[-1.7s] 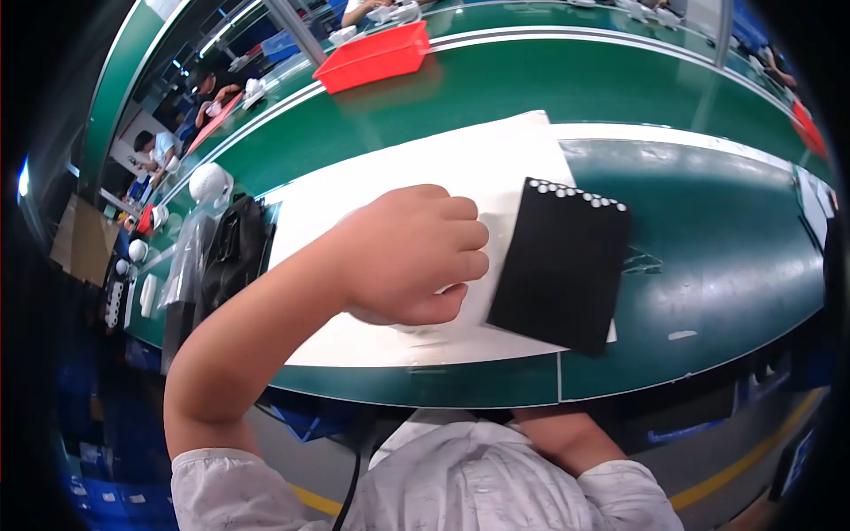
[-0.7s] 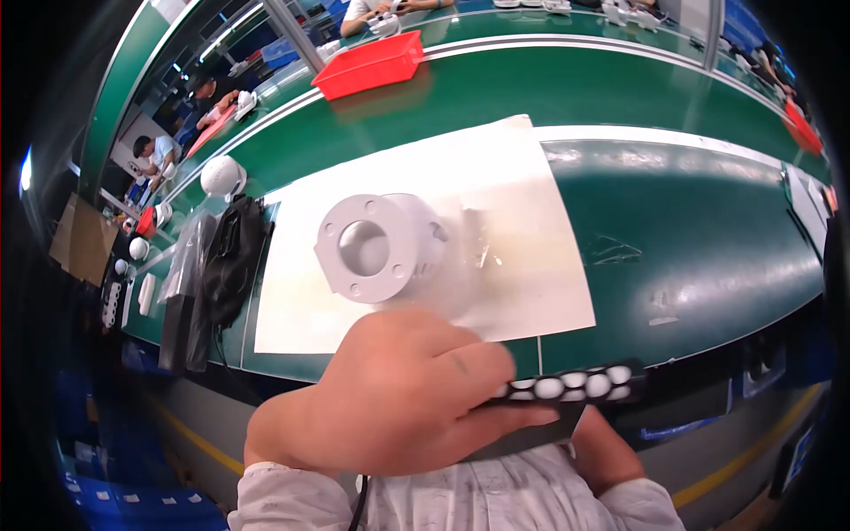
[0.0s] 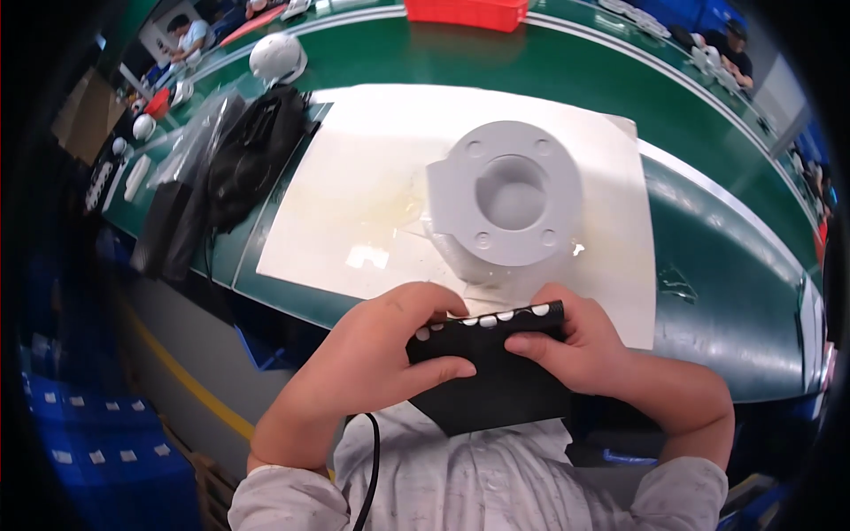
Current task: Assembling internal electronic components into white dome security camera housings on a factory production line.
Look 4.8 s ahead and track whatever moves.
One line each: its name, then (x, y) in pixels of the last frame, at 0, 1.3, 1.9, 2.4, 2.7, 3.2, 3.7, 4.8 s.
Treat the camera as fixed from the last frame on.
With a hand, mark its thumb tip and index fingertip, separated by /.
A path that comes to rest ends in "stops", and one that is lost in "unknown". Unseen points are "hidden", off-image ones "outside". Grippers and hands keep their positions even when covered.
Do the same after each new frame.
black sheet of adhesive pads: (494, 369) (507, 363) (510, 366) (471, 347) (480, 363) (478, 366) (480, 381) (481, 364)
small round black pad: hidden hidden hidden hidden (513, 135) (547, 133) (567, 159) hidden
small round black pad: hidden hidden (516, 335) (538, 385) (537, 119) (567, 113) (642, 186) (537, 115)
left hand: (476, 365)/(453, 321) (471, 348)/(479, 331) (502, 343)/(506, 339) (510, 390)/(527, 383) (499, 171)/(516, 110) (537, 145)/(559, 98) (551, 179)/(585, 171) (454, 166)/(495, 137)
right hand: (509, 352)/(516, 319) (511, 349)/(524, 334) (510, 346)/(519, 331) (508, 348)/(518, 328) (505, 349)/(517, 325) (506, 359)/(516, 331) (505, 359)/(514, 334) (512, 354)/(523, 325)

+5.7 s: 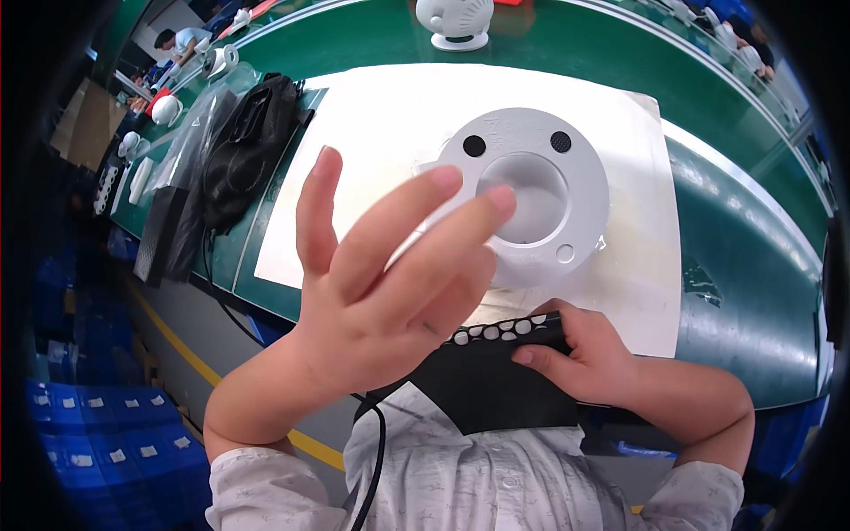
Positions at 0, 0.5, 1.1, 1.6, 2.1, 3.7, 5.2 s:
black sheet of adhesive pads: (485, 376) (490, 372) (523, 390) (502, 380) (492, 376) (603, 329) (539, 389)
white dome security camera: (521, 199) (521, 199) (521, 199) (527, 196) (511, 194) (553, 10) (553, 10)
white dome security camera: (454, 19) (454, 19) (454, 19) (454, 19) (454, 19) (454, 19) (448, 211)
small round black pad: (504, 204) (484, 255) (484, 255) hidden hidden hidden hidden
left hand: (467, 264)/(471, 255) (467, 288)/(465, 254) (504, 336)/(516, 334) (527, 255)/(539, 243) (540, 282)/(547, 253) (557, 80)/(560, 70) (485, 239)/(459, 149)
right hand: (518, 359)/(527, 321) (521, 345)/(525, 330) (517, 355)/(517, 328) (513, 354)/(520, 329) (513, 361)/(518, 331) (627, 313)/(634, 293) (581, 351)/(581, 319)

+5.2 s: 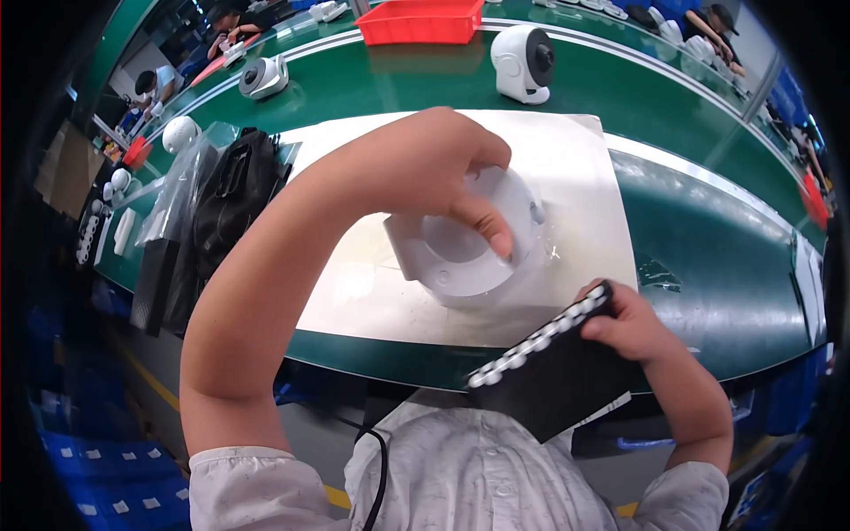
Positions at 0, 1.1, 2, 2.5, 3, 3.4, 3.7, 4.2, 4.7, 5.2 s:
black sheet of adhesive pads: (555, 369) (516, 359) (525, 355) (529, 356) (508, 363) (511, 359) (512, 357) (519, 356) stops
white dome security camera: (465, 232) (503, 228) stops
small round black pad: hidden hidden hidden (504, 344) (535, 135) (537, 124) (532, 125) (506, 159) (478, 197) (487, 174)
small round black pad: hidden hidden (483, 335) (523, 362) (557, 113) (557, 114) (552, 124) (580, 168) (455, 129) hidden
left hand: (501, 248)/(469, 182) (461, 354)/(453, 331) (464, 338)/(471, 328) (502, 356)/(522, 346) (516, 168)/(552, 107) (525, 165)/(545, 102) (524, 173)/(543, 117) (504, 196)/(569, 165) (460, 198)/(456, 122) (462, 230)/(486, 199)
right hand: (584, 328)/(577, 307) (551, 329)/(547, 294) (544, 325)/(546, 296) (536, 334)/(536, 302) (537, 344)/(529, 271) (539, 345)/(530, 272) (540, 343)/(529, 275) (541, 339)/(533, 274) stops

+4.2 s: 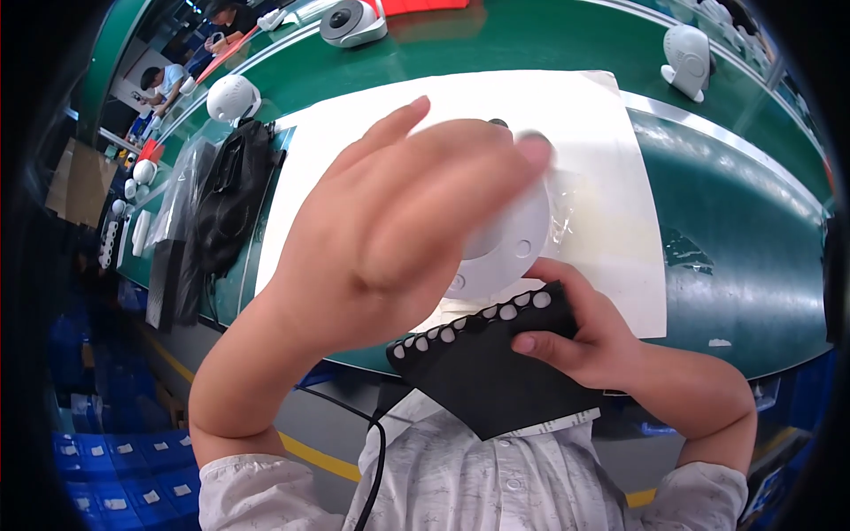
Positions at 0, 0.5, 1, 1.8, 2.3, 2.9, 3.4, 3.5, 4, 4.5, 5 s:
black sheet of adhesive pads: (491, 365) (491, 364) (491, 363) (495, 363) (495, 361) (511, 364) (513, 361) (511, 361) (511, 359) (457, 412) (414, 361)
white dome security camera: (491, 226) (491, 226) (491, 226) (491, 226) (491, 226) (491, 226) (459, 201) (455, 201) (458, 203) (461, 216) (431, 209)
small round black pad: (498, 125) (498, 125) (498, 125) (498, 125) (498, 125) (498, 125) (498, 125) (498, 125) (498, 125) (498, 125) (464, 152)
small round black pad: (440, 141) (408, 193) (413, 165) (413, 165) (413, 165) (413, 165) (413, 165) (413, 165) (413, 165) (413, 165) (402, 206)
small round black pad: (534, 143) (369, 116) hidden hidden (463, 279) (454, 281) (454, 281) (454, 281) (454, 281) (454, 281) (464, 294)
left hand: (436, 190)/(500, 143) (391, 195)/(363, 108) (397, 233)/(405, 199) (437, 286)/(443, 274) (441, 284)/(448, 271) (469, 314)/(468, 314) (488, 247)/(501, 245) (487, 254)/(505, 248) (512, 282)/(516, 251) (409, 416)/(400, 390) (389, 346)/(392, 318)
right hand: (519, 347)/(513, 269) (522, 339)/(521, 266) (522, 341)/(521, 266) (521, 337)/(520, 268) (517, 335)/(520, 280) (512, 332)/(520, 294) (516, 329)/(520, 286) (516, 328)/(521, 288) (519, 325)/(523, 288) (536, 375)/(546, 255) (497, 200)/(496, 157)

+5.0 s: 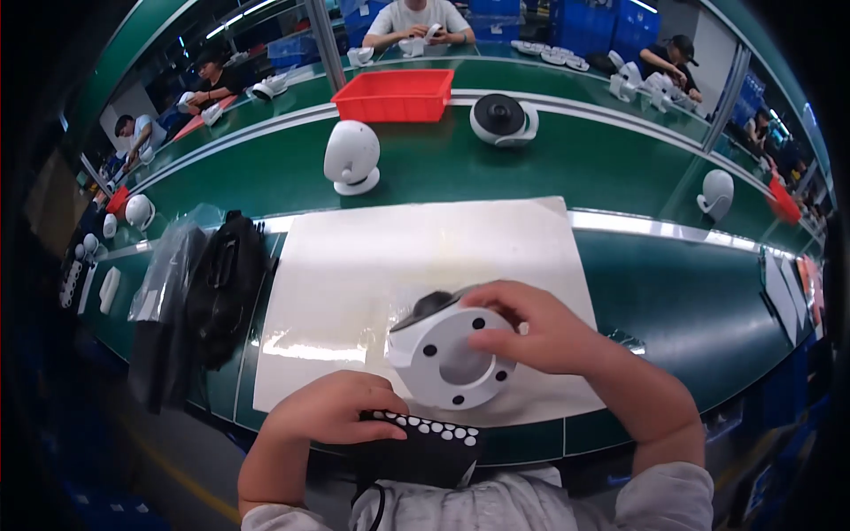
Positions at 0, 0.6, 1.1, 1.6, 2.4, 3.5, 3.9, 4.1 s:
black sheet of adhesive pads: (418, 449) (382, 424) (371, 427) (364, 420) (370, 453) (417, 441) stops
white dome security camera: (449, 352) (628, 153) (643, 239) stops
white dome security camera: (503, 119) (503, 119) (503, 119) (496, 124) (368, 304) (411, 326) (417, 325) (399, 348)
left hand: (397, 439)/(398, 418) (358, 408)/(360, 390) (345, 412)/(348, 393) (346, 408)/(348, 388) (346, 453)/(344, 426) (388, 440)/(371, 397) (379, 448)/(371, 428) (382, 439)/(380, 420)
right hand: (483, 335)/(479, 298) (629, 196)/(630, 191) (563, 132)/(569, 132) (500, 160)/(511, 145) (452, 272)/(473, 276) (453, 436)/(470, 400) (465, 278)/(463, 296) (448, 352)/(433, 359)

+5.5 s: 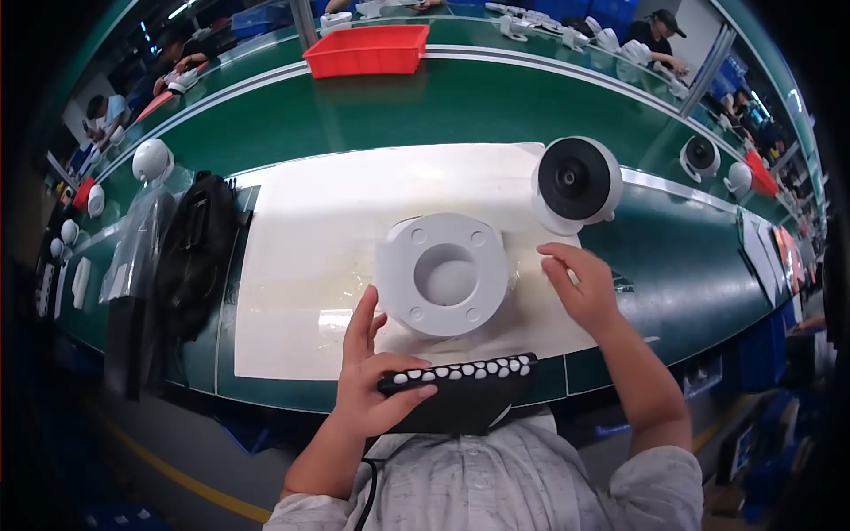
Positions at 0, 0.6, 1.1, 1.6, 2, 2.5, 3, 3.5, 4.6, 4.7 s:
black sheet of adhesive pads: (458, 394) (448, 395) (462, 389) (460, 399) (461, 399) (476, 389) (471, 383) (451, 389) hidden hidden
small round black pad: hidden hidden hidden (512, 361) (531, 361) (623, 235) (512, 136) hidden hidden hidden
left hand: (429, 384)/(420, 367) (408, 403)/(388, 383) (425, 392)/(413, 377) (434, 392)/(430, 381) (433, 394)/(420, 396) (440, 389)/(435, 372) (442, 377)/(440, 356) (414, 373)/(409, 354) (346, 301)/(336, 247) (329, 298)/(317, 246)
right hand: (549, 267)/(546, 235) (567, 349)/(563, 269) (515, 374)/(517, 350) (520, 373)/(531, 370) (517, 375)/(533, 354) (534, 302)/(566, 246) (508, 224)/(511, 134) (467, 307)/(412, 261) (551, 209)/(541, 173) (488, 218)/(487, 180)

